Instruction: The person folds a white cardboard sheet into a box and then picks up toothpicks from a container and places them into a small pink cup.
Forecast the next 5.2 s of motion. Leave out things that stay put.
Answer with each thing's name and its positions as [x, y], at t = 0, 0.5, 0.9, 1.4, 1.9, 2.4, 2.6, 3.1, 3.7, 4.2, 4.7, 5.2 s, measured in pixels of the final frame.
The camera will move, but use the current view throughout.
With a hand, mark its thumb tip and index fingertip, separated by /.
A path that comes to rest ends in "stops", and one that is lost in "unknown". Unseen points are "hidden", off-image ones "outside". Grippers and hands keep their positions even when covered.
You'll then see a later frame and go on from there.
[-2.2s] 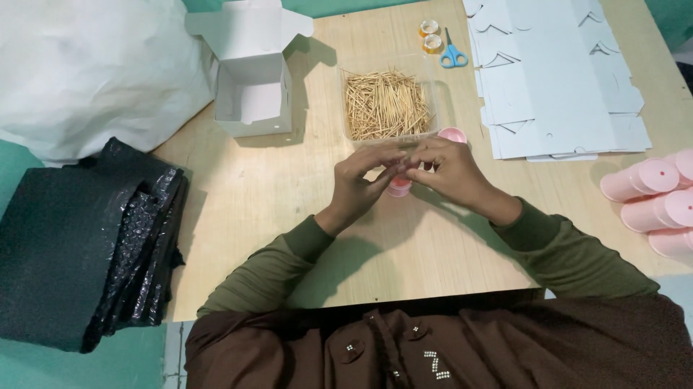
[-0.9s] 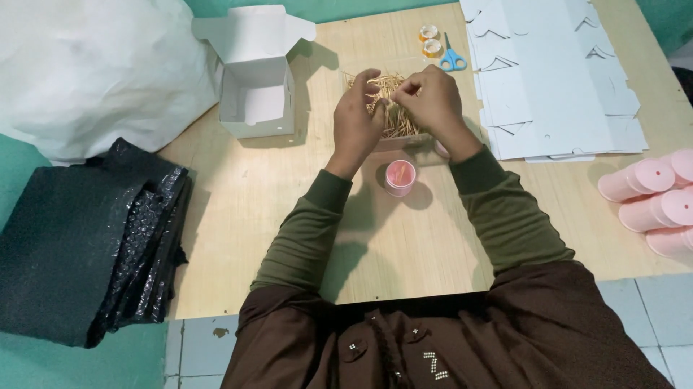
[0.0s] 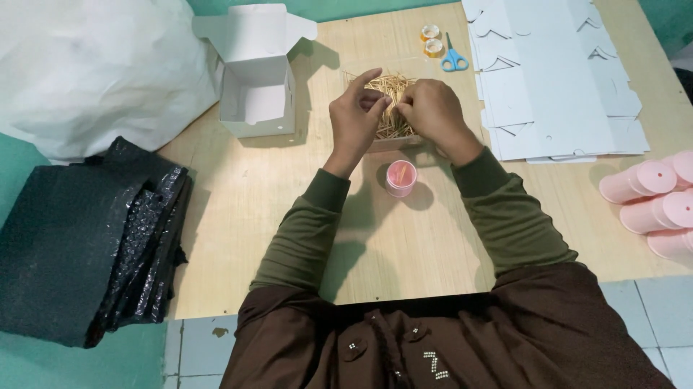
small bunch of toothpicks: [392, 103] [395, 88] [402, 118] [404, 163] hidden hidden hidden hidden hidden hidden hidden hidden
small bunch of toothpicks: hidden hidden hidden hidden hidden [388, 89] [391, 85] [391, 93] [395, 104] [404, 162] [401, 164] hidden
left hand: [390, 99]/[379, 72] [398, 95]/[384, 64] [405, 126]/[396, 78] [409, 168]/[402, 118] [381, 96]/[380, 76] [384, 93]/[379, 73] [389, 83]/[373, 59] [391, 87]/[374, 61] [399, 97]/[388, 65] [406, 159]/[407, 145] [400, 154]/[399, 140] [370, 92]/[375, 82]
right hand: [404, 106]/[407, 116] [395, 76]/[398, 82] [398, 108]/[398, 100] [403, 155]/[402, 149] [398, 95]/[403, 97] [399, 91]/[397, 98] [392, 86]/[390, 87] [391, 94]/[391, 100] [395, 106]/[394, 107] [402, 165]/[404, 159] [403, 157]/[400, 149] [386, 102]/[393, 105]

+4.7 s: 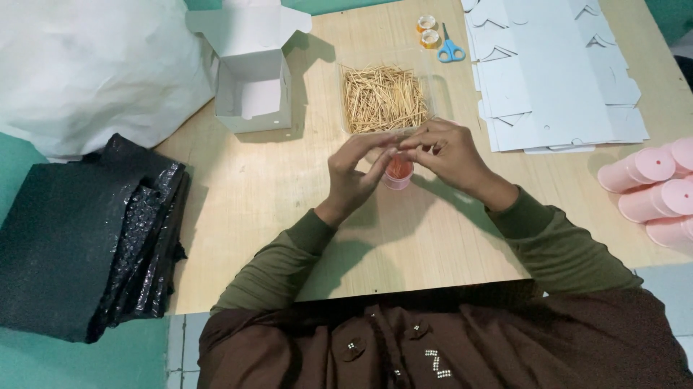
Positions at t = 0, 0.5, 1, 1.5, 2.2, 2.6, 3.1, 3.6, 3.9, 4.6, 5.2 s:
small bunch of toothpicks: hidden [379, 86] [376, 77] [381, 79] [384, 82] [399, 142] [396, 154] hidden hidden hidden hidden
left hand: [397, 150]/[396, 137] [367, 88]/[372, 78] [374, 84]/[359, 56] [384, 80]/[369, 53] [386, 78]/[369, 48] [401, 143]/[401, 116] [396, 146]/[392, 134] [370, 94]/[374, 77] [372, 91]/[369, 69] [381, 74]/[369, 46] [383, 75]/[377, 54]
right hand: [400, 153]/[397, 145] [384, 98]/[391, 101] [380, 84]/[383, 88] [384, 89]/[384, 91] [386, 94]/[383, 96] [397, 153]/[403, 152] [399, 150]/[397, 140] [384, 95]/[396, 95] [388, 90]/[390, 98] [382, 87]/[384, 84] [379, 87]/[380, 82]

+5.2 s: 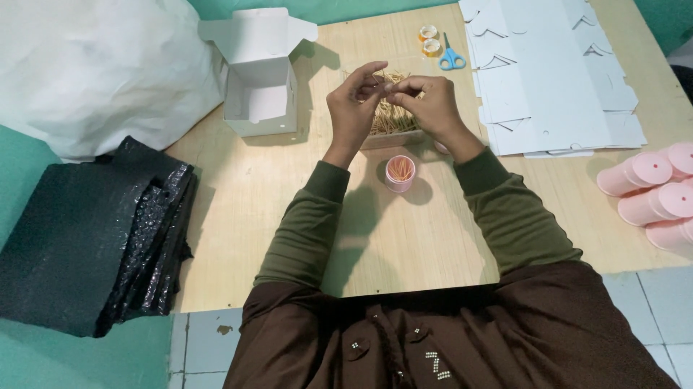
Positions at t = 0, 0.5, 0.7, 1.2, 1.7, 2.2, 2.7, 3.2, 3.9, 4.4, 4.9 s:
small bunch of toothpicks: [387, 91] [400, 129] [405, 162] hidden hidden hidden hidden hidden hidden hidden hidden
small bunch of toothpicks: hidden hidden hidden hidden hidden [385, 90] [388, 92] [397, 120] hidden hidden hidden
left hand: [389, 86]/[384, 65] [405, 125]/[408, 102] [410, 157]/[411, 140] [384, 110]/[380, 94] [375, 102]/[381, 86] [382, 85]/[370, 66] [390, 98]/[386, 84] [404, 128]/[391, 82] [393, 140]/[394, 110] [381, 107]/[373, 103] [383, 99]/[378, 98]
right hand: [386, 98]/[387, 93] [400, 136]/[403, 131] [405, 164]/[407, 157] [404, 116]/[405, 113] [388, 103]/[394, 105] [384, 90]/[388, 94] [392, 89]/[392, 86] [399, 118]/[399, 85] [406, 133]/[402, 125] [396, 105]/[406, 110] [398, 97]/[397, 100]

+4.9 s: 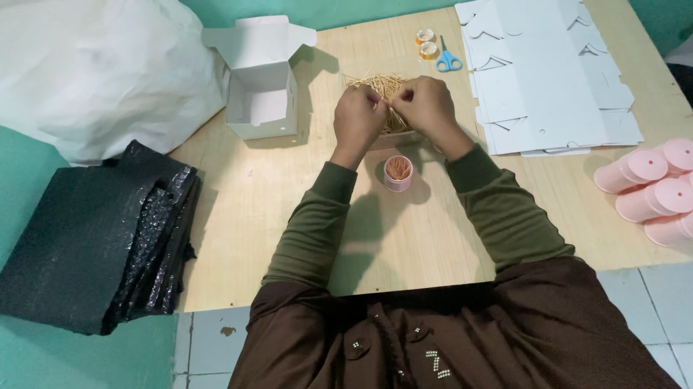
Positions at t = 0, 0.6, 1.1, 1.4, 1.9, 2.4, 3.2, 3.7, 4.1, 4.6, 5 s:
small bunch of toothpicks: [387, 103] [384, 91] [387, 93] [390, 107] [399, 168] hidden hidden hidden hidden hidden hidden
left hand: [381, 104]/[377, 103] [383, 85]/[374, 66] [388, 89]/[381, 68] [392, 102]/[390, 77] [399, 164]/[399, 147] [372, 110]/[369, 103] [374, 105]/[373, 82] [383, 92]/[382, 79] [385, 89]/[380, 85] [383, 90]/[381, 84] [385, 94]/[374, 66]
right hand: [396, 101]/[396, 105] [389, 99]/[386, 100] [383, 93]/[386, 98] [391, 110]/[392, 111] [401, 166]/[398, 158] [402, 108]/[402, 111] [388, 100]/[395, 109] [384, 99]/[384, 95] [384, 101]/[386, 96] [380, 105]/[382, 97] [380, 107]/[382, 105]

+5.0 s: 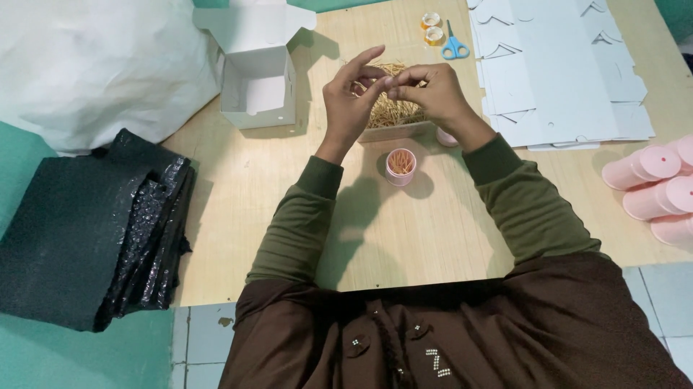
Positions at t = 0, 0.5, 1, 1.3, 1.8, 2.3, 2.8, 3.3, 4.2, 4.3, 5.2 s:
small bunch of toothpicks: [389, 85] [390, 83] [404, 137] [409, 155] hidden hidden hidden hidden hidden hidden hidden
small bunch of toothpicks: hidden hidden hidden hidden hidden hidden [389, 81] [399, 70] [394, 66] [394, 65] [407, 153]
left hand: [390, 78]/[380, 48] [392, 78]/[392, 68] [407, 131]/[410, 121] [407, 148]/[410, 139] [401, 99]/[401, 106] [371, 90]/[372, 97] [378, 77]/[377, 50] [388, 77]/[381, 56] [391, 70]/[375, 37] [390, 69]/[372, 37] [418, 156]/[406, 112]
right hand: [385, 92]/[387, 91] [389, 88]/[389, 81] [398, 139]/[405, 132] [400, 152]/[408, 140] [398, 78]/[401, 77] [394, 88]/[397, 95] [393, 82]/[397, 86] [396, 66]/[398, 68] [396, 58]/[396, 41] [400, 56]/[398, 42] [403, 146]/[405, 134]

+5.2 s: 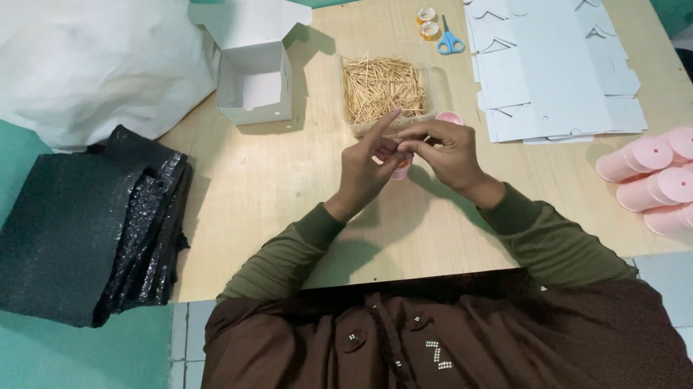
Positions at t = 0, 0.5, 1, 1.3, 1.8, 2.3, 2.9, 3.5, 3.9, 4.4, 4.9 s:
small bunch of toothpicks: hidden hidden hidden hidden [384, 91] [389, 74] [395, 74] [398, 151] [396, 157] hidden hidden
left hand: [410, 153]/[398, 110] [410, 155]/[394, 116] [374, 104]/[375, 87] [369, 94]/[367, 103] [376, 94]/[378, 95] [391, 81]/[387, 73] [393, 88]/[391, 81] [400, 156]/[399, 148] [401, 162]/[395, 143] [363, 85]/[366, 92] [365, 91]/[371, 100]
right hand: [395, 143]/[396, 131] [401, 145]/[397, 132] [401, 100]/[403, 94] [392, 97]/[398, 103] [393, 89]/[394, 97] [387, 74]/[394, 73] [394, 71]/[392, 66] [397, 140]/[394, 133] [393, 152]/[394, 149] [399, 81]/[408, 100] [395, 79]/[393, 86]

